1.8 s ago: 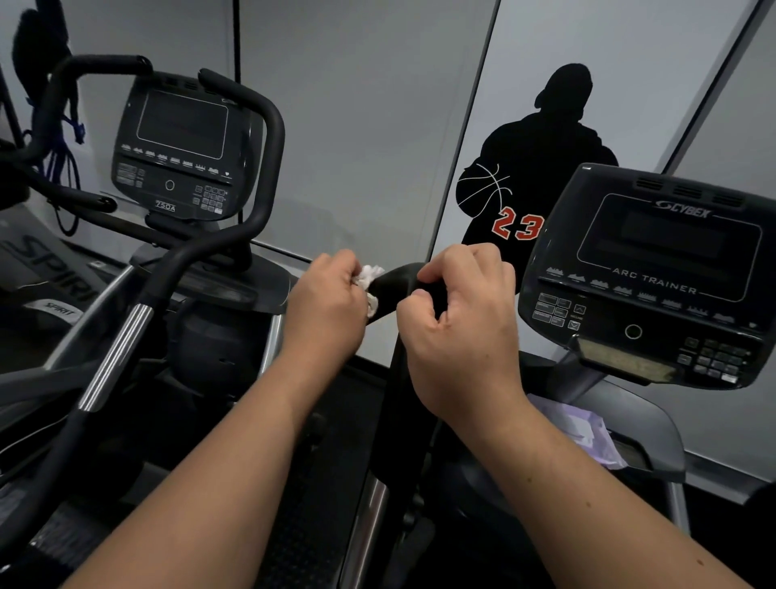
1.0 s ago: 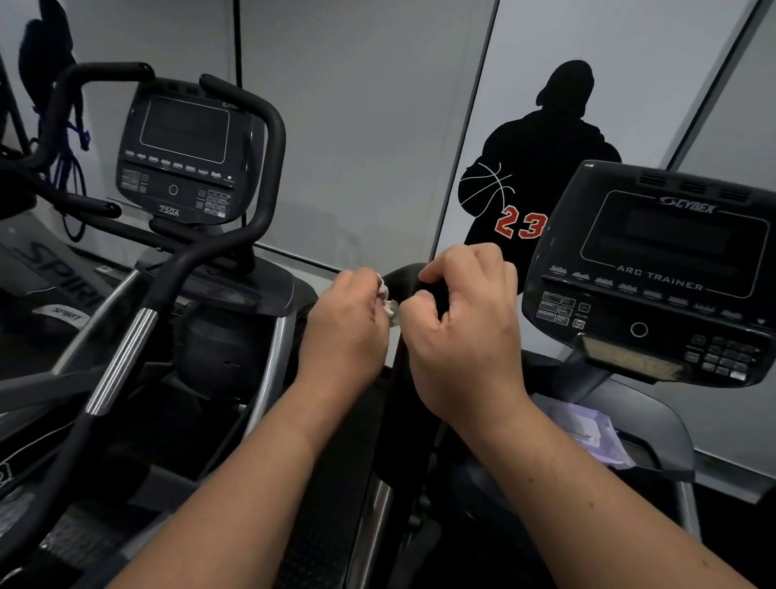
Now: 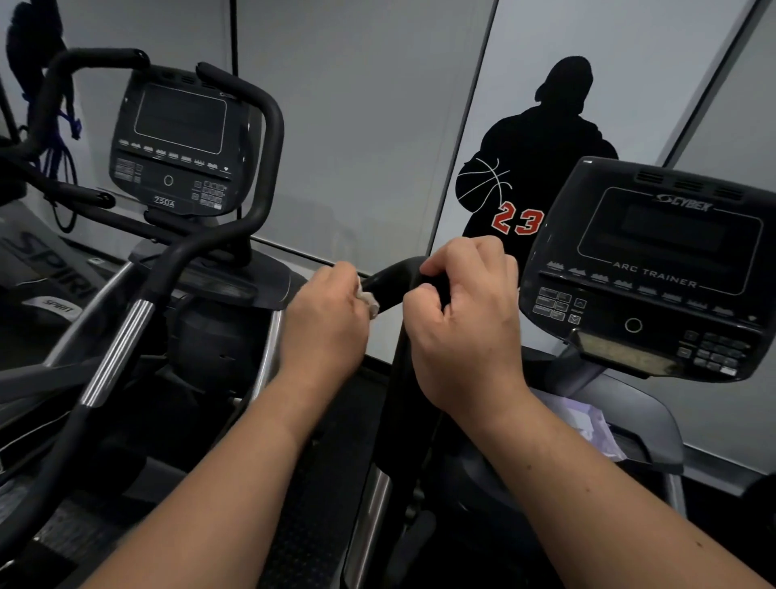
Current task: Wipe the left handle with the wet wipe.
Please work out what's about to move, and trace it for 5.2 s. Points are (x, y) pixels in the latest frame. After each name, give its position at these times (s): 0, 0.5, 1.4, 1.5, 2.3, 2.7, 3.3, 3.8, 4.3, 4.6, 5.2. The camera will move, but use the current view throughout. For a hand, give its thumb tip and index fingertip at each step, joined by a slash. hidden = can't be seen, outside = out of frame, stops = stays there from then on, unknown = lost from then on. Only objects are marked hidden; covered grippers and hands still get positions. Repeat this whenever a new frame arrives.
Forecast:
crumpled white wet wipe: (367, 300) (344, 313) (352, 316) (339, 318) (317, 312) (308, 332) (321, 306) (342, 292) (340, 305) (339, 313) (359, 293)
left hand: (350, 293)/(348, 295) (329, 301)/(323, 305) (341, 312)/(337, 316) (321, 300)/(322, 302) (310, 305)/(314, 307) (308, 344)/(308, 324) (318, 301)/(323, 302) (329, 289)/(344, 289) (335, 285)/(354, 283) (330, 301)/(343, 293) (343, 286)/(359, 280)

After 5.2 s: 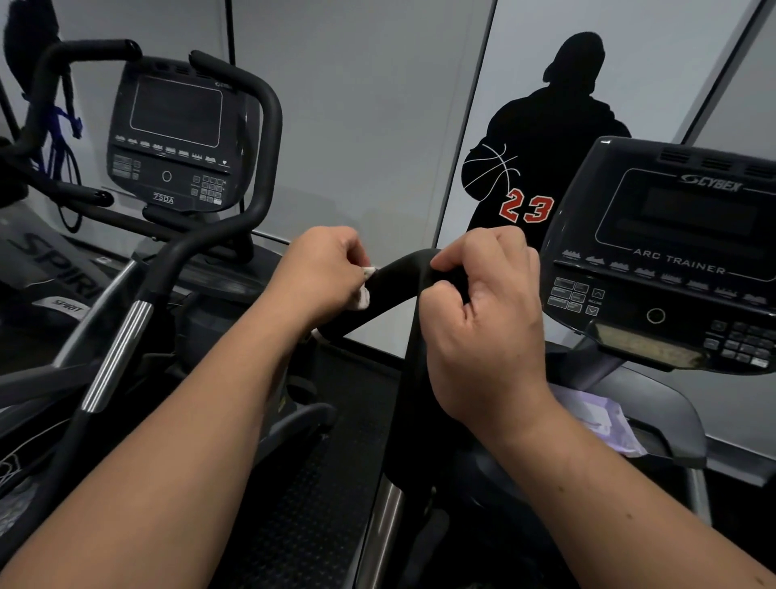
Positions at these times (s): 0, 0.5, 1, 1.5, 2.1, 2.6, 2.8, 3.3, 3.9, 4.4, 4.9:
crumpled white wet wipe: (364, 289) (389, 265) (378, 276) (377, 316) (327, 310) (329, 301) (326, 295) (379, 264) (459, 216) (483, 365) (437, 504)
left hand: (347, 282)/(363, 276) (376, 265)/(392, 261) (362, 275)/(382, 270) (361, 327)/(362, 326) (312, 315)/(333, 312) (329, 299)/(333, 298) (321, 303)/(330, 297) (368, 295)/(371, 303) (446, 222)/(454, 214) (476, 355)/(481, 364) (417, 473)/(426, 450)
right hand: (450, 283)/(440, 276) (450, 283)/(440, 276) (452, 284)/(441, 276) (453, 283)/(441, 273) (453, 285)/(440, 276) (453, 285)/(437, 276) (450, 286)/(435, 276) (453, 283)/(438, 272) (449, 280)/(437, 269) (470, 391)/(473, 363) (433, 495)/(442, 504)

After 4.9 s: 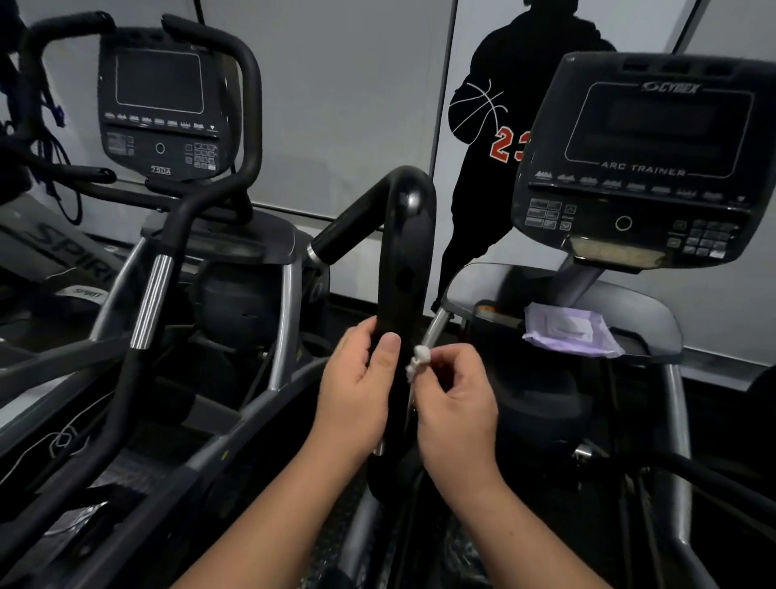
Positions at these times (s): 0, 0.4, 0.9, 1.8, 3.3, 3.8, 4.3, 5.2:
crumpled white wet wipe: (418, 361) (417, 354) (403, 348) (394, 237) (370, 236) (367, 301) (397, 159) (439, 201)
left hand: (398, 333)/(406, 322) (399, 332)/(415, 341) (395, 331)/(414, 343) (389, 330)/(408, 330) stops
right hand: (417, 358)/(421, 358) (422, 356)/(418, 356) (413, 349)/(412, 349) (426, 236)/(429, 246) (404, 236)/(399, 239) (401, 312)/(395, 306) (407, 148)/(409, 161) (432, 212)/(436, 224)

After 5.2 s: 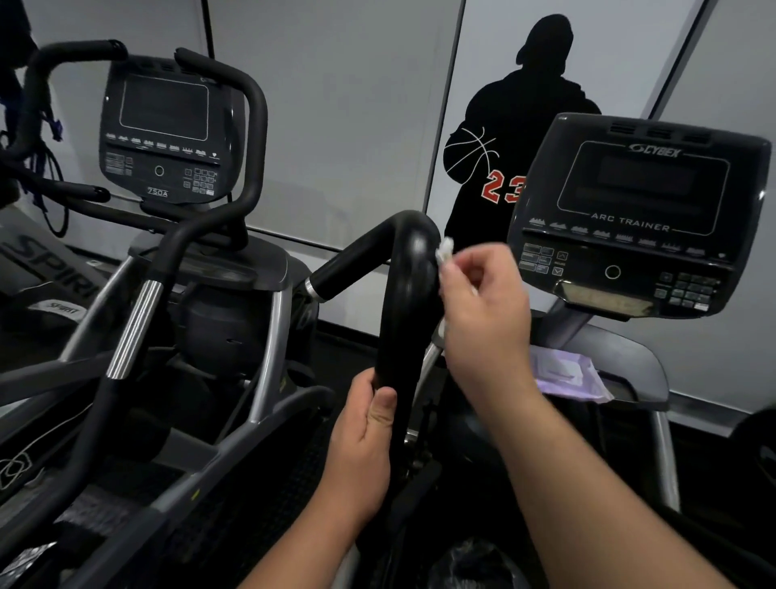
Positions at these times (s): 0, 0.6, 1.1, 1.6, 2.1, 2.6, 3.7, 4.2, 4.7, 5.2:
crumpled white wet wipe: (445, 251) (428, 225) (401, 424) (411, 392) (419, 416) (421, 377) (372, 370) (392, 397) (385, 456) (404, 439)
left hand: (390, 385)/(405, 379) (386, 379)/(404, 379) (390, 379)/(406, 391) (393, 372)/(411, 381) (392, 371)/(414, 381) (379, 360)/(416, 371) (374, 381)/(385, 376) (387, 400)/(393, 393) (382, 456)/(387, 453) (396, 443)/(404, 447)
right hand: (437, 261)/(442, 273) (444, 236)/(446, 247) (404, 426)/(403, 430) (424, 398)/(420, 394) (416, 407)/(414, 410) (412, 383)/(404, 378) (416, 404)/(396, 384) (416, 455)/(400, 415) (413, 479)/(407, 448) (394, 480)/(402, 446)

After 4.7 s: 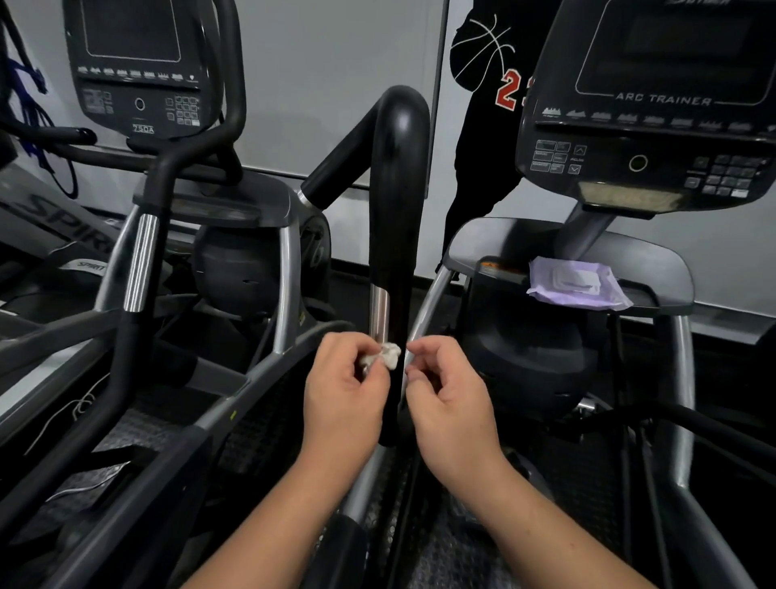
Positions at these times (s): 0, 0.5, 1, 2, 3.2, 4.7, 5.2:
crumpled white wet wipe: (384, 356) (402, 339) (410, 372) (393, 382) (402, 425) hidden (362, 410)
left hand: (383, 357)/(384, 352) (395, 344)/(401, 345) (392, 351)/(395, 321) (387, 355)/(389, 324) (389, 351)/(380, 323) (370, 399)/(379, 395) (368, 424)/(365, 414)
right hand: (412, 374)/(404, 347) (395, 377)/(400, 345) (406, 373)/(404, 374) (394, 382)/(391, 393) (400, 419)/(398, 425) (412, 410)/(399, 396) (402, 445)/(396, 439)

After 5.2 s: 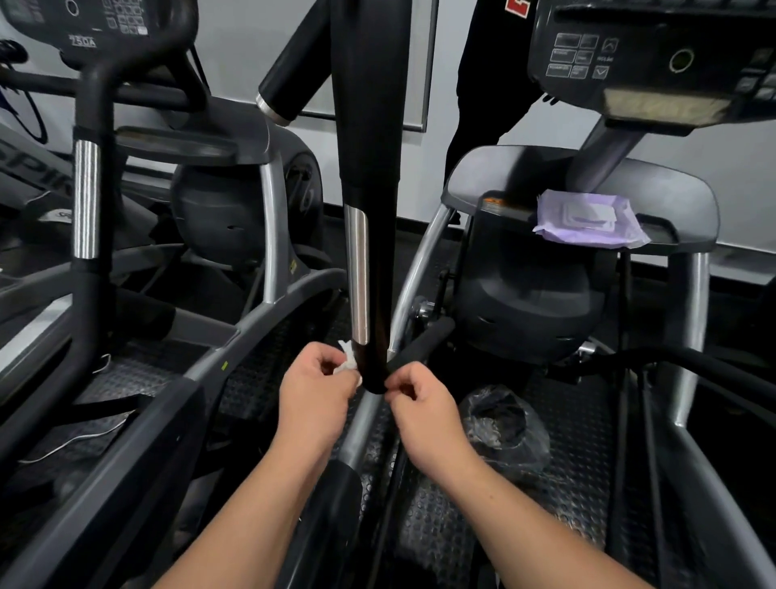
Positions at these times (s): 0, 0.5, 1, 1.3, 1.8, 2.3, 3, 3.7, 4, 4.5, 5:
crumpled white wet wipe: (347, 359) (364, 398) (391, 384) (402, 379) (402, 364) (409, 361) (417, 356) (420, 354) (421, 353) (423, 351) (424, 341)
left hand: (355, 375)/(351, 364) (369, 396)/(359, 385) (368, 394)/(359, 375) (400, 356)/(378, 347) (392, 355)/(378, 348) (389, 370)/(362, 380) (410, 387)/(402, 363) (398, 380)/(390, 374) (394, 387)/(388, 375) (404, 381)/(393, 371) (401, 378)/(389, 373)
right hand: (392, 395)/(385, 389) (372, 428)/(370, 410) (389, 387)/(388, 381) (400, 381)/(400, 378) (404, 361)/(394, 358) (394, 351)/(384, 358) (408, 360)/(415, 358) (395, 388)/(384, 383) (403, 386)/(398, 387) (419, 350)/(414, 350) (425, 338)/(416, 340)

